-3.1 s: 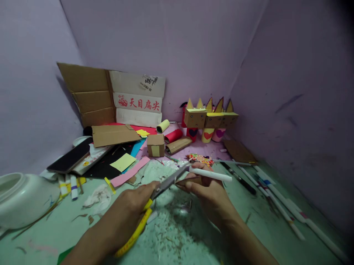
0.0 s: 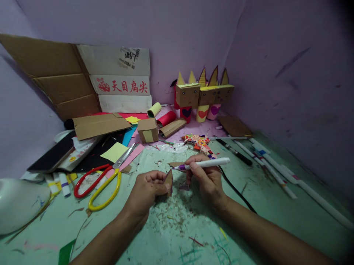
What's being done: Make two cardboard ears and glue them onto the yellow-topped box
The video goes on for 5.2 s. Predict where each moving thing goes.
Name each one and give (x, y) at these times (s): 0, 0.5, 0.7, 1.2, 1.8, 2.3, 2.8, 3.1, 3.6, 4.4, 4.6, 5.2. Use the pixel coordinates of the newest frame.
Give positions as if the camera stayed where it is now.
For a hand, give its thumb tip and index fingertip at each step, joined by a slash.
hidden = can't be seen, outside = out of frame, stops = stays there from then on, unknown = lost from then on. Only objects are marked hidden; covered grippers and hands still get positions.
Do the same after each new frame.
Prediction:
white marker with purple tip: (204, 164) (203, 166) (204, 164) (202, 165) (202, 166) (203, 167) (203, 167) (202, 168) (204, 166) (215, 159) (194, 165) (200, 163)
green-backed cardboard ear: (168, 182) (168, 182) (169, 182) (169, 182) (169, 182) (169, 181) (169, 181) (169, 181) (169, 182) (165, 178) (160, 175) (163, 175)
left hand: (173, 186)/(171, 183) (174, 187)/(171, 183) (174, 187)/(171, 183) (174, 187)/(171, 183) (174, 187)/(171, 183) (175, 187)/(172, 183) (175, 186)/(172, 183) (175, 186)/(172, 182) (173, 188)/(172, 184) (169, 181)/(167, 177) (162, 175)/(160, 175) (165, 175)/(164, 171)
right hand: (191, 163)/(186, 166) (189, 166)/(186, 170) (191, 165)/(188, 167) (191, 164)/(186, 166) (189, 167)/(186, 171) (190, 168)/(187, 173) (189, 168)/(186, 173) (189, 169)/(186, 174) (192, 166)/(188, 169) (198, 154)/(193, 151) (187, 165)/(183, 156) (180, 169)/(189, 157)

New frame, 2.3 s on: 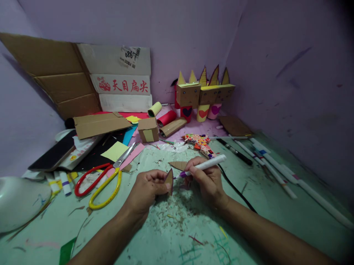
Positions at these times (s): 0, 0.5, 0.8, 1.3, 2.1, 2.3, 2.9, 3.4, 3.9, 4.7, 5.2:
white marker with purple tip: (203, 166) (203, 167) (202, 167) (205, 165) (216, 158) (195, 164) (201, 162) (196, 167) stops
green-backed cardboard ear: (169, 180) (169, 181) (169, 181) (169, 181) (165, 177) (160, 175) (163, 174) (165, 175) (165, 174) (168, 176) (168, 174)
white-backed cardboard ear: (178, 166) (178, 166) (178, 166) (178, 166) (178, 166) (178, 166) (174, 169) (169, 176) stops
left hand: (175, 186)/(172, 182) (175, 185)/(172, 182) (175, 185)/(172, 181) (174, 187)/(172, 184) (169, 180)/(167, 176) (162, 174)/(160, 174) (165, 174)/(164, 170) (170, 176)/(165, 165) (170, 177)/(170, 172) (170, 170)/(166, 174) (172, 171)/(169, 174)
right hand: (190, 167)/(187, 172) (189, 167)/(187, 172) (189, 168)/(186, 173) (192, 165)/(188, 169) (198, 153)/(194, 150) (187, 164)/(183, 156) (180, 168)/(189, 157) (176, 174)/(185, 161) (174, 178)/(181, 164) (175, 178)/(183, 164) (176, 177)/(184, 163)

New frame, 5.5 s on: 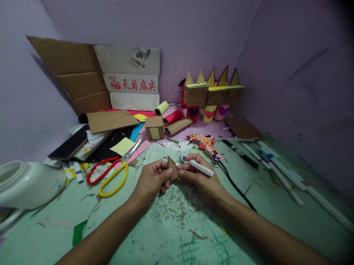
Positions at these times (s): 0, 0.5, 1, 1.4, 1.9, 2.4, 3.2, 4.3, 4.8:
white marker with purple tip: (198, 166) (198, 168) (199, 183) (198, 185) (195, 195) (205, 173) (209, 169) (200, 169) (198, 169)
white-backed cardboard ear: (173, 170) (173, 171) (173, 171) (173, 174) (171, 179) (177, 166) (168, 167) (171, 170) (172, 172)
left hand: (176, 169)/(173, 171) (176, 171)/(172, 174) (177, 178)/(176, 172) (178, 180)/(177, 172) (178, 184)/(175, 176) (174, 169)/(167, 165) (168, 165)/(169, 165) (172, 167)/(172, 167) (172, 169)/(173, 171)
right hand: (179, 172)/(188, 160) (178, 175)/(186, 161) (185, 182)/(186, 174) (186, 181)/(185, 181) (185, 189)/(179, 191) (183, 171)/(192, 162) (188, 162)/(196, 159) (179, 175)/(188, 161) (179, 179)/(186, 163)

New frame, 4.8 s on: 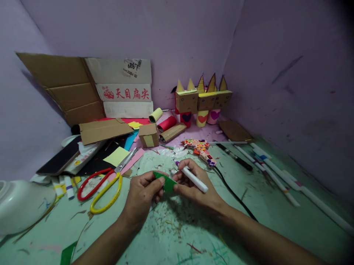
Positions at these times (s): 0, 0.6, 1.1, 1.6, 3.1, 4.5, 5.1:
green-backed cardboard ear: (166, 183) (172, 173) (172, 180) (173, 184) (166, 173) (169, 178) (169, 177)
white-backed cardboard ear: (166, 183) (172, 173) (172, 180) (172, 183) (166, 173) (171, 177) (170, 177)
left hand: (166, 178)/(167, 180) (174, 184)/(171, 175) (172, 192)/(170, 194) (172, 195)/(172, 198) (165, 174)/(163, 186) (167, 182)/(167, 193) (168, 178)/(167, 191)
right hand: (173, 189)/(180, 171) (178, 178)/(186, 165) (177, 183)/(183, 166) (176, 181)/(185, 167) (175, 180)/(183, 168) (175, 193)/(182, 174) (178, 188)/(184, 172)

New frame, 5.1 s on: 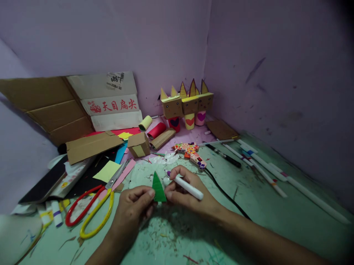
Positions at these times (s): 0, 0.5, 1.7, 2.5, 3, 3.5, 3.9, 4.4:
red and yellow handled scissors: (105, 191) (105, 191) (105, 191) (105, 192) (83, 184) (145, 199) (157, 203) (157, 202)
white marker with purple tip: (186, 186) (186, 181) (194, 173) (194, 172) (197, 169) (200, 169) (198, 174) (200, 180)
green-backed cardboard ear: (158, 188) (164, 192) (171, 185) (173, 184) (174, 181) stops
white-backed cardboard ear: (159, 188) (164, 192) (171, 185) (173, 184) (174, 181) stops
left hand: (157, 190)/(158, 203) (162, 195)/(161, 209) (156, 190)/(169, 202) (101, 205)/(104, 192) (83, 194)/(83, 182) (141, 210)/(151, 183) (148, 220)/(157, 187) (142, 220)/(157, 188)
right hand: (166, 199)/(172, 180) (166, 196)/(174, 175) (173, 182)/(184, 167) (176, 178)/(187, 167) (177, 175)/(188, 165) (179, 173)/(190, 162) (175, 178)/(188, 167) (174, 183)/(189, 171)

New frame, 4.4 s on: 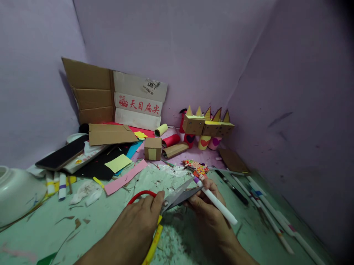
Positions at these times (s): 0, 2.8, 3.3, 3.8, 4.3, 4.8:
red and yellow handled scissors: (160, 209) (159, 210) (159, 211) (132, 188) (103, 186) (105, 186)
white marker with purple tip: (216, 202) (217, 201) (219, 202) (216, 197) (203, 195) (197, 192)
green-backed cardboard ear: (191, 193) (187, 200) (188, 199) (185, 194) (178, 197) (176, 200)
white-backed cardboard ear: (191, 193) (187, 200) (188, 199) (185, 193) (171, 197) (167, 200)
left hand: (144, 221)/(165, 195) (142, 225)/(163, 197) (140, 219)/(162, 199) (125, 193)/(131, 184) (103, 179)/(104, 172) (167, 204)/(163, 209)
right hand: (190, 196)/(204, 189) (192, 194)/(206, 190) (193, 194)/(208, 191) (191, 190)/(204, 186) (183, 190)/(193, 187) (180, 191)/(188, 186)

